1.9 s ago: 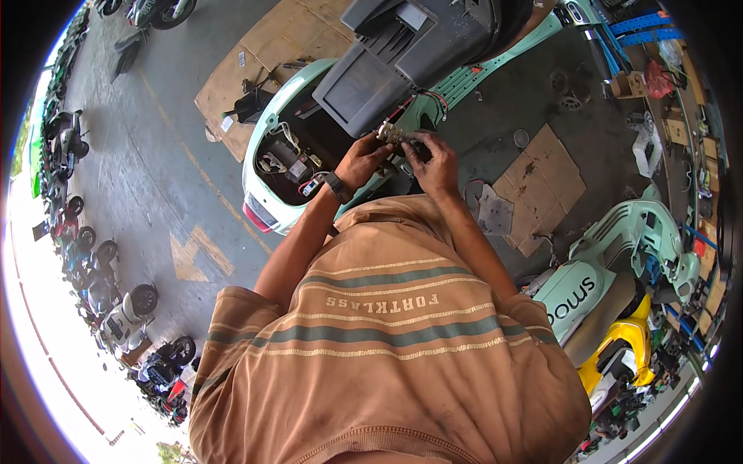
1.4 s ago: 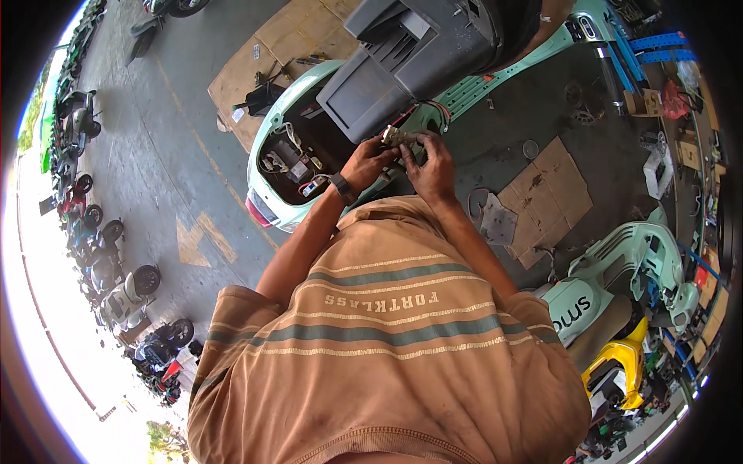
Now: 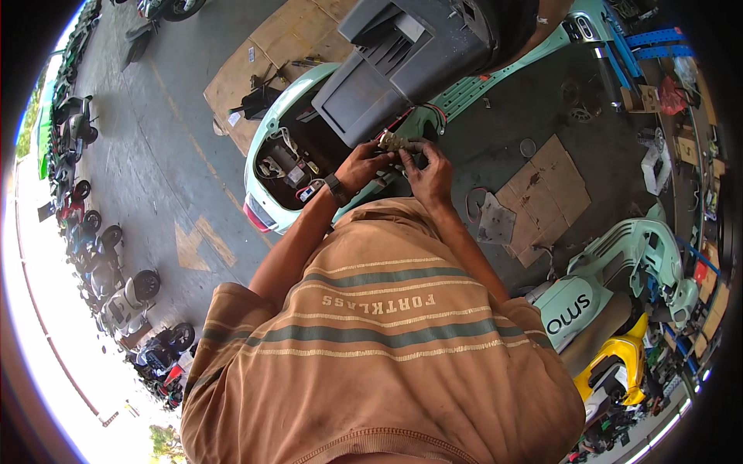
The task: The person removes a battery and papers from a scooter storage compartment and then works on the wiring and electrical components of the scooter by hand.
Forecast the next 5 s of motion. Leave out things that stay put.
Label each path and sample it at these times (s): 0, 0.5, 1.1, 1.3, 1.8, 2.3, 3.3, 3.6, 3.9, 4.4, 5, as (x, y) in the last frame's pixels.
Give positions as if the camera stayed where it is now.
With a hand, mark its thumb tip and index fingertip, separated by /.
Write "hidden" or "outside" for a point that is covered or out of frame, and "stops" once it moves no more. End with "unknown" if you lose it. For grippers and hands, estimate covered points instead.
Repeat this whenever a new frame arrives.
stubby black screwdriver: (417, 155) (415, 159) (411, 158) (410, 160) (414, 159) (410, 157) (415, 151) (419, 151) (417, 151) (416, 152) (395, 148)
right hand: (404, 153)/(411, 146) (403, 156)/(408, 148) (404, 155)/(405, 147) (403, 155)/(403, 144) (405, 156)/(412, 143) (405, 157)/(403, 148) (400, 150)/(408, 132) (401, 151)/(411, 130) (400, 151)/(409, 131) (403, 150)/(409, 132) (387, 146)/(394, 140)

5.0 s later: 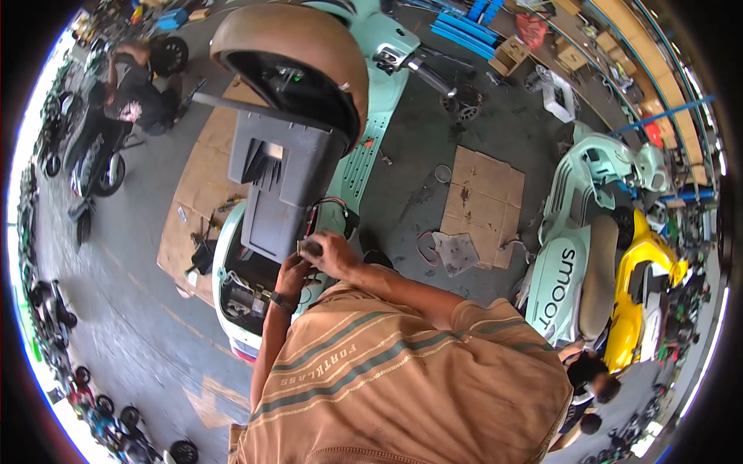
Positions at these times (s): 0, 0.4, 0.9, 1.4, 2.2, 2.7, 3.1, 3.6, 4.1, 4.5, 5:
white terminal block: (303, 248) (299, 248) (299, 251) (298, 254) (289, 260) (283, 255) (279, 255) (281, 258) (282, 265) (306, 283) (316, 271)
stubby black screwdriver: (313, 248) (309, 252) (307, 248) (305, 252) (276, 265) (270, 261) (265, 265) (270, 260) (321, 262) (338, 287) (334, 263)
left hand: (309, 259)/(314, 253) (307, 258)/(313, 256) (305, 259)/(311, 255) (310, 263)/(311, 252) (290, 276)/(301, 262) (285, 272)/(296, 261) (281, 270)/(293, 262) (284, 271)/(294, 262) (283, 278)/(293, 269) (304, 296)/(313, 290) (318, 281)/(317, 272)
right hand: (306, 251)/(309, 243) (303, 253)/(302, 246) (300, 252)/(300, 244) (295, 258)/(293, 249) (271, 271)/(275, 261) (265, 266)/(270, 255) (260, 268)/(263, 259) (263, 263)/(269, 252) (317, 247)/(316, 252) (333, 270)/(336, 279) (320, 269)/(329, 266)

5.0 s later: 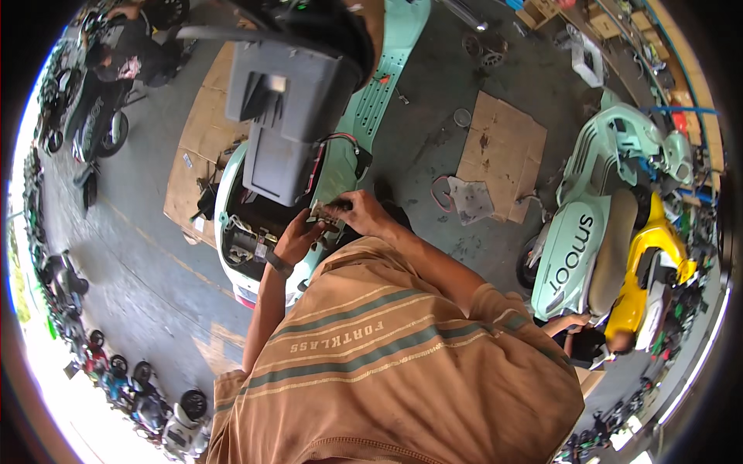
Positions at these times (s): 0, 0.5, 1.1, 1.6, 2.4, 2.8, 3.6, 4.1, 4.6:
white terminal block: (322, 213) (331, 195) (337, 189) (336, 186) (340, 174) (345, 176) stops
stubby black screwdriver: (341, 205) (348, 187) (355, 181) (378, 149) hidden hidden hidden hidden hidden
left hand: (323, 225)/(322, 215) (326, 203)/(325, 212) (331, 199)/(319, 196) (338, 196)/(335, 199) (337, 180)/(344, 191) (343, 182)/(348, 193) (344, 187)/(351, 193) (344, 182)/(351, 191) (344, 182)/(351, 185)
right hand: (326, 211)/(335, 208) (334, 192)/(338, 194) (340, 185)/(339, 192) (361, 150)/(366, 158) (341, 153)/(348, 158) (342, 160)/(341, 165) (345, 160)/(342, 165) (347, 161)/(346, 166) (348, 160)/(348, 163)

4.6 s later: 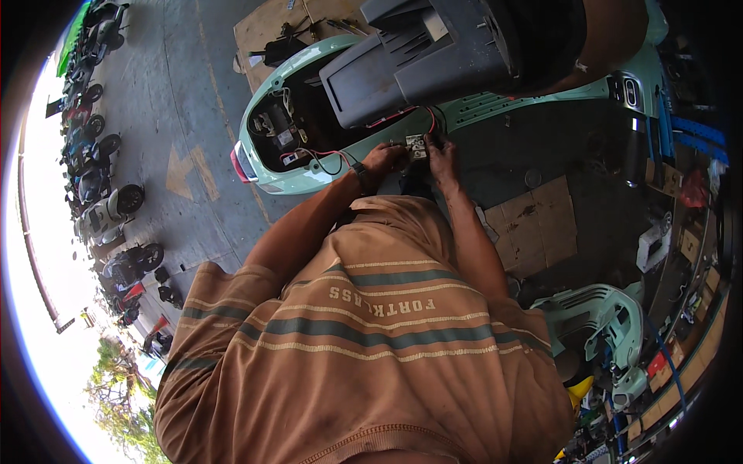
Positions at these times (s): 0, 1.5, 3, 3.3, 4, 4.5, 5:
left hand: (406, 150)/(409, 157) (390, 137)/(397, 149) (406, 142)/(406, 142) (410, 145)/(410, 144) stops

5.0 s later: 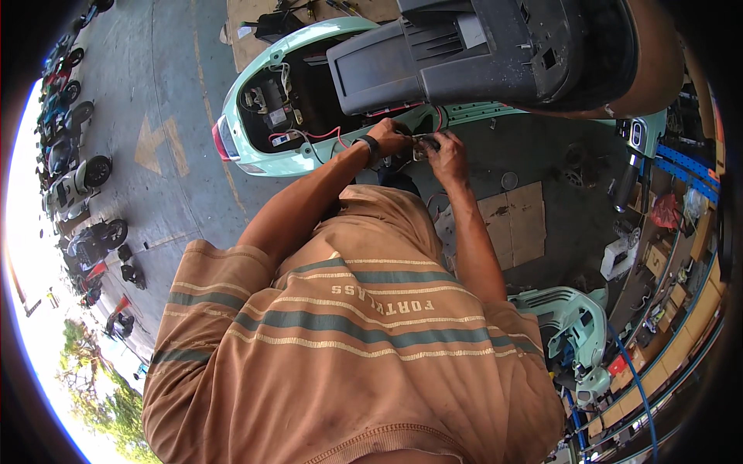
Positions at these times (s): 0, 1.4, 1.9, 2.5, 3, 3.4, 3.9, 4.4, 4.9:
white terminal block: (420, 148) (421, 149) (422, 148) (420, 146) (429, 152) (437, 154) stops
stubby black screwdriver: (431, 143) (427, 143) (427, 142) (426, 141) (435, 145) (445, 147) (441, 147) (443, 150) (444, 155)
short red and black cable: (441, 116) (441, 115) (441, 114) (440, 112) (444, 119) (446, 120) (447, 121) (450, 123) (449, 133)
long red and black wire pair: (329, 133) (328, 134) (328, 134) (326, 135) (335, 136) (342, 133) stops
left hand: (415, 142)/(410, 141) (415, 141)/(411, 138) (416, 141)/(410, 140) (415, 142)/(410, 138) (425, 144)/(419, 146) (432, 147)/(431, 147) (433, 147)/(430, 148) (433, 148)/(431, 146) (446, 144)/(443, 141)
right hand: (425, 143)/(429, 138) (430, 143)/(431, 134) (432, 147)/(429, 134) (433, 144)/(429, 131) (437, 146)/(435, 138) (443, 148)/(443, 141) (440, 150)/(446, 145) (438, 152)/(446, 145) (437, 157)/(447, 151)

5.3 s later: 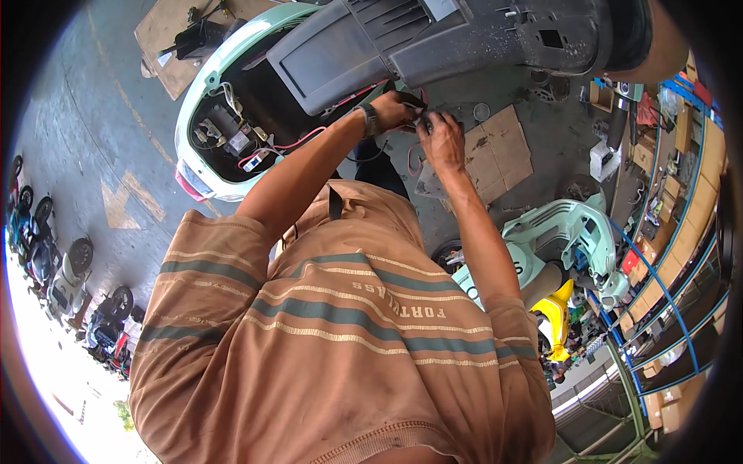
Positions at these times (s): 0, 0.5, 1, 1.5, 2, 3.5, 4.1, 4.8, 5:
white terminal block: (419, 119) (419, 122) (417, 119) (414, 125) (410, 127) (416, 119) (410, 117) (410, 132) (408, 132)
stubby black screwdriver: (426, 123) (426, 127) (423, 125) (427, 129) (423, 128) (436, 126) (441, 126) (427, 129) (418, 123)
left hand: (418, 117)/(419, 113) (411, 124)/(417, 113) (412, 126)/(418, 111) (409, 127)/(411, 111) (404, 132)/(406, 122) (409, 128)/(410, 119) (408, 126)/(402, 119) (404, 124)/(402, 125) (402, 124)/(398, 123)

